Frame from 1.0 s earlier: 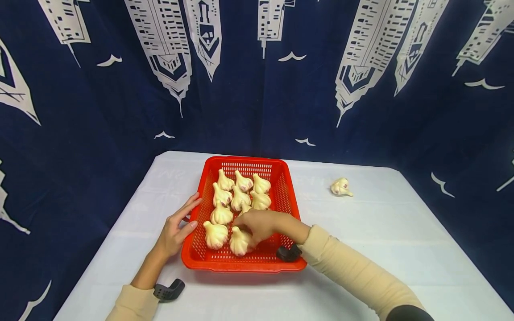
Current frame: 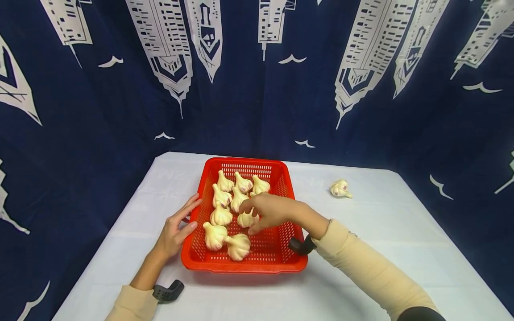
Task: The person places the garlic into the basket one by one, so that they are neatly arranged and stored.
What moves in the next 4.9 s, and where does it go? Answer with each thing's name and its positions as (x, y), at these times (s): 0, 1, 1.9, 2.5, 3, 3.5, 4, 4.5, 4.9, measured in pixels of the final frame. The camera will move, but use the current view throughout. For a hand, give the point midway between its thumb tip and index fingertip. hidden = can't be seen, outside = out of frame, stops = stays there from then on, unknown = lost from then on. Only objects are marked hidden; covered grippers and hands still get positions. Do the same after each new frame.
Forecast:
right hand: (251, 224) (294, 201) (330, 181) (344, 179) (347, 184) (346, 188) (345, 190) stops

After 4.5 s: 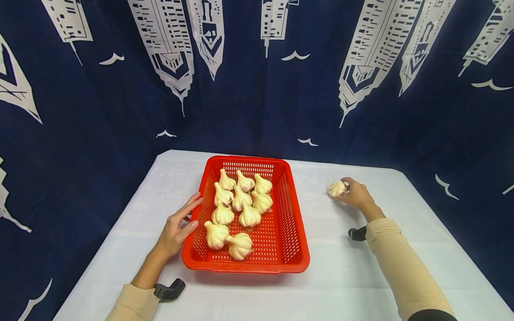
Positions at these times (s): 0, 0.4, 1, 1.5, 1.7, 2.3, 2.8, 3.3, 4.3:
white garlic bulb: (337, 189) (339, 189) (332, 182) (324, 180) (321, 180) (309, 180) (300, 181) (282, 188) (261, 226)
right hand: (344, 189) (345, 191) (335, 183) (325, 181) (322, 181) (309, 181) (301, 182) (285, 189) (268, 226)

